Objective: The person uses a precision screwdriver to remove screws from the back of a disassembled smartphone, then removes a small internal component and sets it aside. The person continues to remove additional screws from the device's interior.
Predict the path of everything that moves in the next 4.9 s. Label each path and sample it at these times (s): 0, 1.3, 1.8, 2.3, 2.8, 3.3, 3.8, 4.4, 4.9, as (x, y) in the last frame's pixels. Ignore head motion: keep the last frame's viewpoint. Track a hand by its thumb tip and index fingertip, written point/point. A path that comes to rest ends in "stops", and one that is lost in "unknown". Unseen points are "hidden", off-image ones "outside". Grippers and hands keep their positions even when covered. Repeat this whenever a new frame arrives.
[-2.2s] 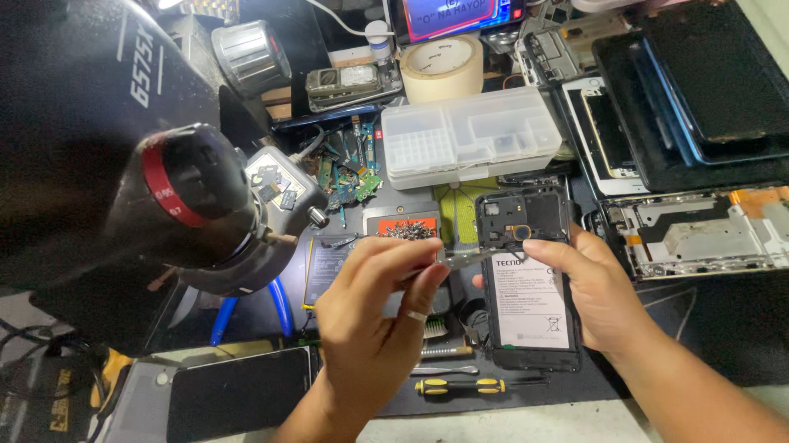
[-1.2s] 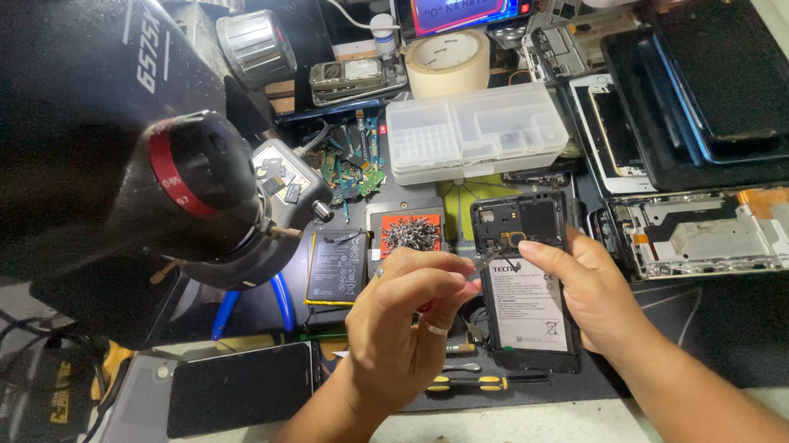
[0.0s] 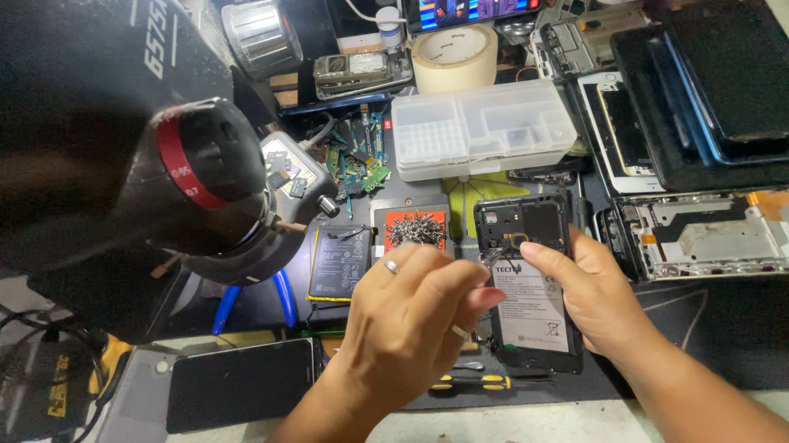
opened Tecno smartphone: (528, 283) (531, 286) (521, 293) (519, 300) (527, 308) (532, 291) (534, 281) stops
silver precision screwdriver: hidden (460, 259) (505, 290) (500, 311) (511, 322) (488, 246) (492, 243) (491, 250) (489, 252)
small fingerprint sensor with flex cable: (517, 239) (517, 241) (508, 252) (506, 271) (504, 276) (519, 245) (527, 233) stops
left hand: (491, 295)/(477, 267) (469, 266)/(450, 259) (475, 278)/(481, 239) (477, 285)/(485, 269) (469, 301)/(476, 290) (480, 267)/(457, 240) (473, 254)/(464, 248) (472, 258)/(463, 255) (469, 252)/(456, 259)
right hand: (532, 249)/(515, 236) (535, 239)/(509, 240) (547, 238)/(516, 236) (539, 257)/(503, 250) (533, 257)/(500, 255) (535, 242)/(507, 241) (580, 205)/(513, 228) (590, 201)/(521, 218) (582, 203)/(516, 217)

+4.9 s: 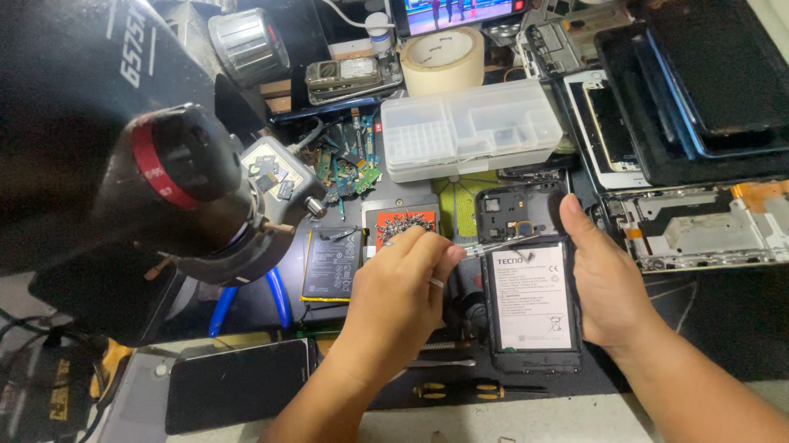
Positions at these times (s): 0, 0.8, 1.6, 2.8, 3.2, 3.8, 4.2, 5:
silver precision screwdriver: (477, 250) (470, 247) (471, 254) (475, 255) (463, 259) (473, 254) (466, 248) (484, 235)
left hand: (457, 250)/(444, 257) (450, 266)/(453, 241) (443, 290)/(465, 258) (461, 302)/(470, 259) (462, 306)/(466, 269) (447, 289)/(460, 264) (448, 249)/(443, 239) (458, 247)/(467, 231)
right hand: (571, 199)/(507, 215) (531, 230)/(503, 226) (528, 231)/(512, 220) (528, 237)/(513, 223) (528, 237)/(513, 225) (533, 230)/(515, 220) (535, 229)/(512, 225) (557, 219)/(502, 235)

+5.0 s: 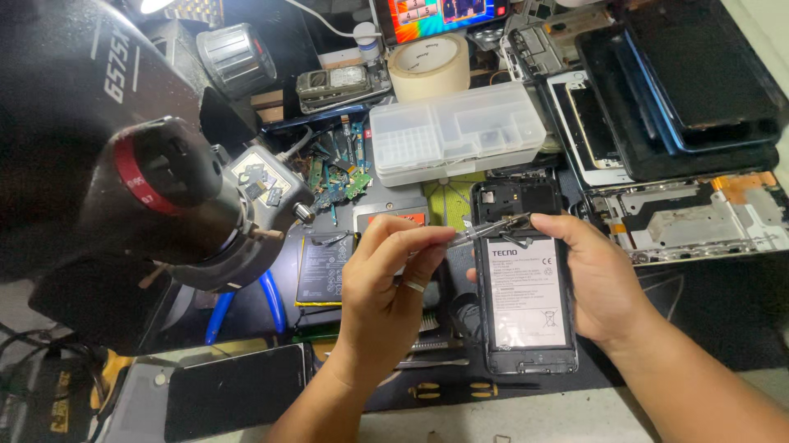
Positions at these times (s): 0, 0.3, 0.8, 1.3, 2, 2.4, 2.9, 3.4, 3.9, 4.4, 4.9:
opened Tecno smartphone: (524, 276) (522, 276) (520, 285) (518, 286) (518, 286) (513, 311) (505, 316) (522, 292) (524, 282) (526, 285) (518, 278)
silver precision screwdriver: (466, 236) (465, 236) (448, 234) (452, 235) (453, 224) (464, 319) (475, 313) (419, 322) (422, 368) (403, 361) (486, 281)
small fingerprint sensor with flex cable: (518, 221) (518, 221) (504, 216) (506, 226) (506, 230) (488, 263) (480, 267) (414, 264) (403, 284) (393, 300) hidden
left hand: (441, 249)/(448, 233) (436, 248)/(443, 233) (424, 238)/(429, 230) (431, 242)/(431, 232) (441, 248)/(444, 234) (466, 274)/(438, 279) (471, 278)/(424, 290) (407, 273)/(368, 287) (394, 328)/(391, 332) (373, 321)/(380, 320) (474, 300)/(415, 268)
right hand: (541, 219)/(489, 236) (542, 221)/(491, 235) (524, 226)/(512, 212) (520, 224)/(509, 226) (525, 225)/(519, 230) (508, 261)/(505, 261) (499, 269)/(497, 273) (515, 251)/(505, 214) (522, 243)/(530, 185) (520, 241)/(517, 206) (545, 204)/(505, 189)

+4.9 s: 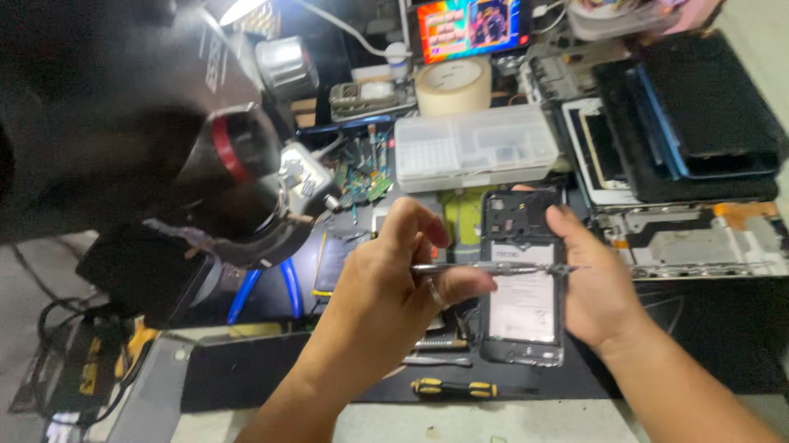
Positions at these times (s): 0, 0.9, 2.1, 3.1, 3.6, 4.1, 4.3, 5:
opened Tecno smartphone: (524, 278) (504, 279) (535, 276) (541, 286) (543, 281) stops
silver precision screwdriver: (493, 268) (426, 202) (445, 209) (459, 210) (469, 206) (464, 207) stops
left hand: (481, 285)/(429, 253) (413, 211)/(407, 202) (433, 238)/(431, 228) (446, 225)/(443, 205) (443, 234)/(448, 208) (453, 228)/(449, 200) (459, 235)/(450, 207) (465, 223)/(454, 197)
right hand: (553, 210)/(517, 194) (549, 195)/(483, 189) (573, 197)/(504, 196) (565, 202)/(494, 208) (568, 194)/(494, 204) stops

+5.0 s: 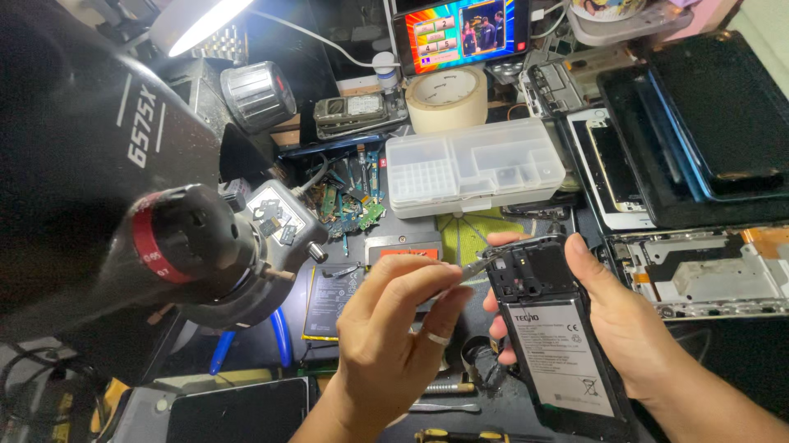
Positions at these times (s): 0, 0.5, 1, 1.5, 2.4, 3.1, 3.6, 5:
opened Tecno smartphone: (551, 335) (551, 336) (567, 317) (566, 319) (564, 318) (562, 317) (559, 321) (540, 340)
silver precision screwdriver: (466, 272) (456, 267) (449, 268) (458, 275) (467, 279) (461, 280) (458, 280) (481, 276)
left hand: (468, 284)/(455, 260) (442, 278)/(432, 263) (433, 270)/(421, 261) (448, 284)/(439, 269) (452, 291)/(447, 279) (448, 287)/(439, 272) (447, 284)/(439, 269) (467, 310)/(464, 292)
right hand: (579, 237)/(496, 243) (578, 236)/(495, 242) (620, 216)/(528, 212) (599, 225)/(528, 211) (594, 223)/(525, 214) (604, 230)/(529, 215) (602, 239)/(524, 219) (565, 234)/(479, 250)

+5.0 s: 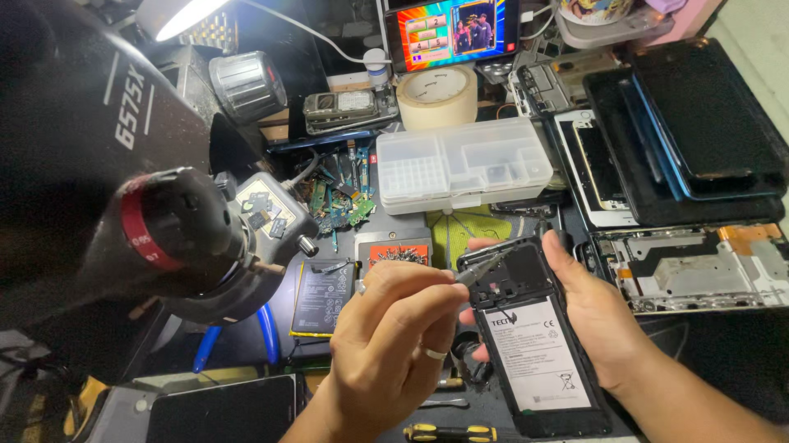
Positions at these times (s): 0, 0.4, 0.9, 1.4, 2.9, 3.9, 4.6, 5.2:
left hand: (458, 307)/(455, 290) (461, 302)/(459, 286) (463, 309)/(464, 294) (456, 308)/(463, 288) (451, 299)/(458, 276) (445, 318)/(465, 286) (458, 310)/(465, 289) (446, 287)/(437, 270)
right hand: (553, 232)/(469, 248) (550, 235)/(471, 253) (552, 245)/(477, 255) (546, 239)/(474, 242) (549, 237)/(475, 243) (555, 244)/(486, 250) (553, 232)/(477, 240) (561, 228)/(475, 240)

